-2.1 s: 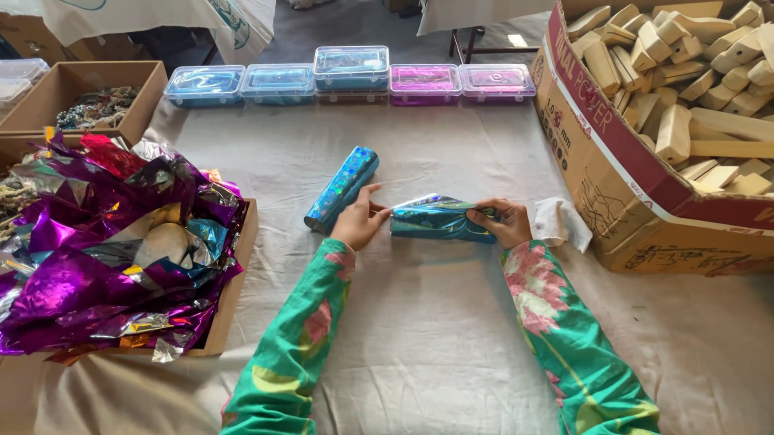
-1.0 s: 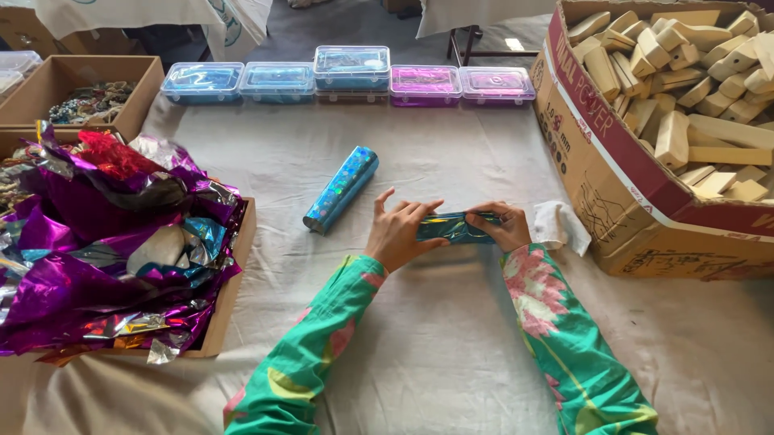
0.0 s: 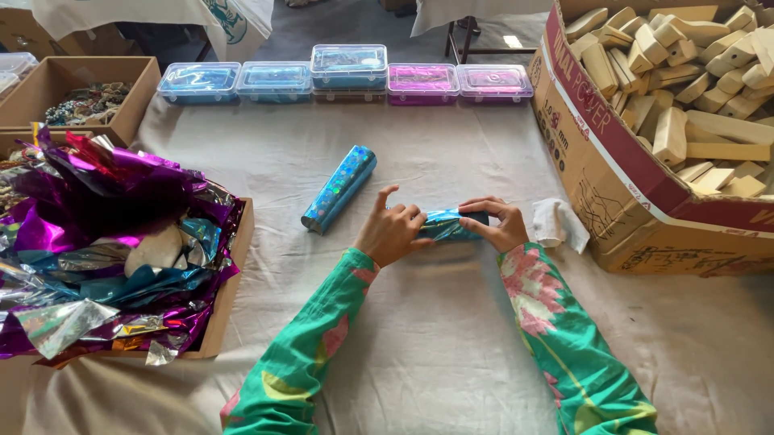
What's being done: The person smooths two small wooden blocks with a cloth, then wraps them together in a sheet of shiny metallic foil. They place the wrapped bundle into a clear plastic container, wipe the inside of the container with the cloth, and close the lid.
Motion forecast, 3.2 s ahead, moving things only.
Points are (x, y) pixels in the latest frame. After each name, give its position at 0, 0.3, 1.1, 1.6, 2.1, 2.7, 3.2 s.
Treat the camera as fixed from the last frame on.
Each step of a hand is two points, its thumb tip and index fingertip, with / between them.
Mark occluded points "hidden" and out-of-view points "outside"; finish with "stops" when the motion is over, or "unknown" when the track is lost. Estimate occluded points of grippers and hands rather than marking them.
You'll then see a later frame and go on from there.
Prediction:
block wrapped in blue foil: (440, 225) (440, 226) (436, 220) (392, 197) (366, 191) stops
left hand: (431, 239)/(418, 220) (416, 241)/(421, 214) (414, 240)/(418, 209) (396, 219)/(374, 207) (373, 212)/(351, 205) (364, 211)/(342, 199) (363, 229)/(346, 173)
right hand: (462, 223)/(461, 211) (462, 223)/(461, 211) (484, 197)/(484, 188) (479, 204)/(483, 191) (475, 206)/(478, 192) stops

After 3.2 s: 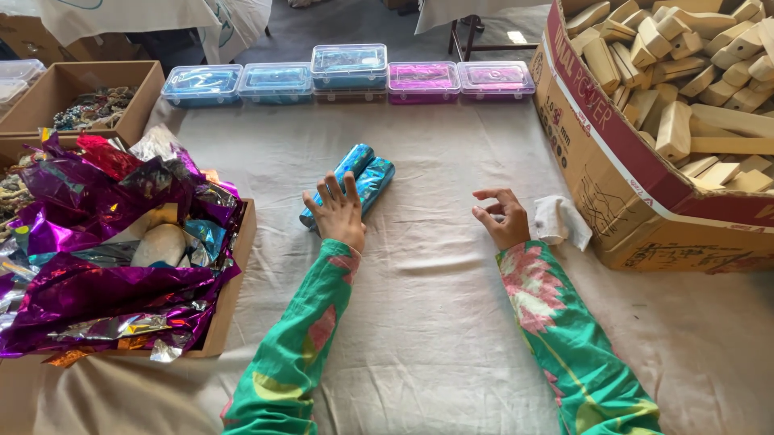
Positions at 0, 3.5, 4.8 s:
block wrapped in blue foil: (366, 190) (361, 209) (361, 209)
white cloth: (561, 222) (472, 234) (510, 202)
right hand: (474, 207)/(476, 196) (482, 229)/(470, 216) (525, 209)/(520, 208)

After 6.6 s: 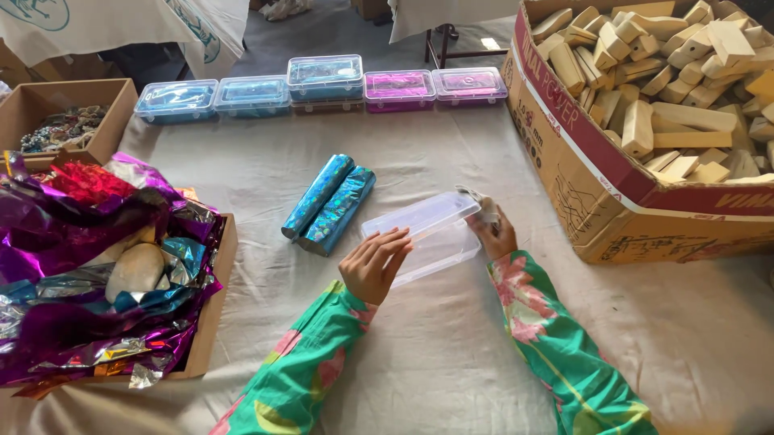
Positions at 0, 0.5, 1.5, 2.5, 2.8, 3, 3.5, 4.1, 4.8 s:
white cloth: (481, 207) (500, 203) (485, 208) (449, 218) (421, 206) (452, 199) (425, 206) (406, 205) (408, 226)
empty clear plastic container with hinged lid: (423, 237) (446, 228) (432, 211) (425, 197) (424, 196) (424, 198) (423, 195) stops
left hand: (411, 246)/(405, 237) (426, 261)/(412, 263) (426, 259)/(397, 208) (419, 257)/(394, 214) (416, 259)/(389, 213) (418, 258)/(388, 213) (417, 259)/(387, 217) (414, 257)/(389, 228) (413, 257)/(381, 217)
right hand: (474, 221)/(480, 204) (490, 217)/(500, 202) (484, 223)/(491, 211) (430, 219)/(441, 213) (411, 232)/(411, 231) (427, 210)/(433, 211) (417, 221)/(425, 219) (396, 239)/(400, 225) (409, 229)/(405, 238)

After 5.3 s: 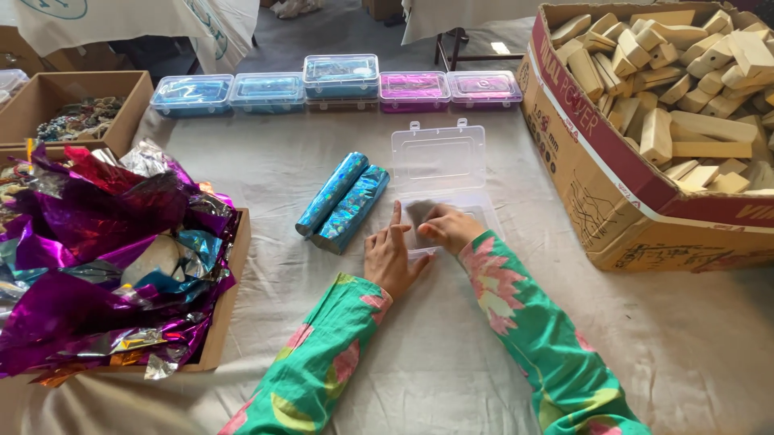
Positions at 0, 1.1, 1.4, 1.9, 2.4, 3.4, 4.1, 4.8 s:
white cloth: (421, 215) (425, 220) (412, 223) (415, 217) (424, 211) (419, 213) (448, 210) (432, 234)
right hand: (422, 230)/(420, 232) (417, 238)/(419, 242) (403, 253)/(411, 257) (407, 251)/(423, 251) (414, 245)/(430, 237) (407, 244)/(414, 222) (428, 231)/(444, 227) (419, 241)/(426, 241)

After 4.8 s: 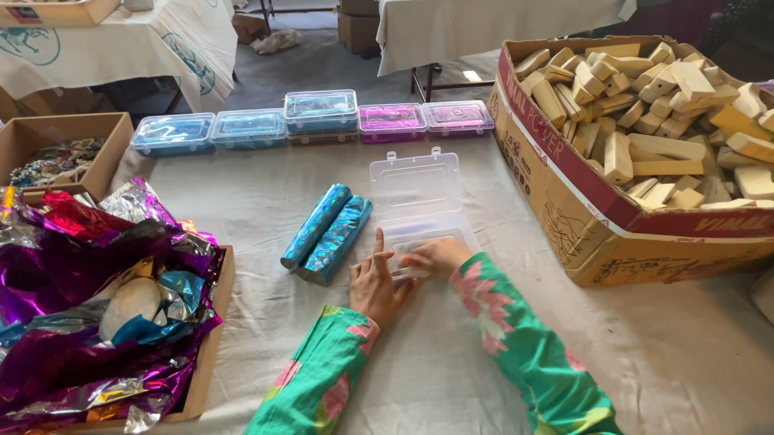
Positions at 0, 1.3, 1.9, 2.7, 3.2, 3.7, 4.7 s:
white cloth: (417, 254) (420, 264) (411, 233) (423, 256) (433, 228) (445, 234) (414, 230)
right hand: (405, 262)/(412, 261) (407, 258)/(416, 260) (400, 265)/(398, 250) (418, 253)/(427, 259) (418, 251)/(417, 238) (420, 251)/(446, 252) (397, 270)/(406, 245)

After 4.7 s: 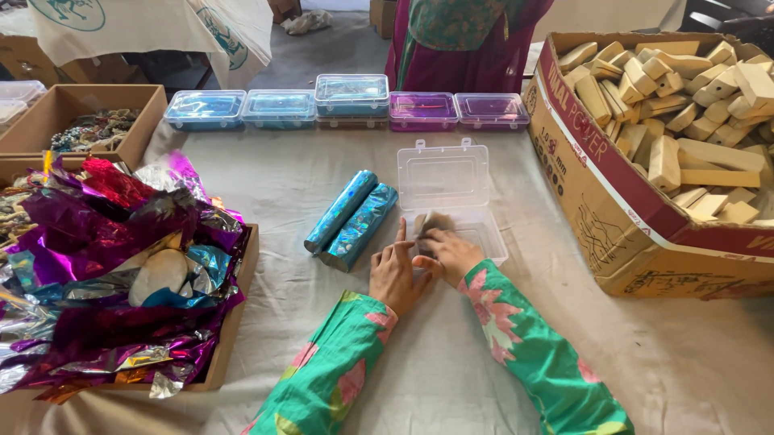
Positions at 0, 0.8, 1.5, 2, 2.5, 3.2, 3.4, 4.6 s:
white cloth: (434, 225) (456, 235) (421, 234) (414, 235) (437, 244) (416, 230) (439, 248) hidden
right hand: (415, 264)/(425, 239) (425, 262)/(444, 263) (422, 257)/(418, 255) (416, 264)/(416, 256) (428, 251)/(446, 253) (423, 258)/(425, 250) (432, 243)/(445, 255) (437, 242)/(455, 247)

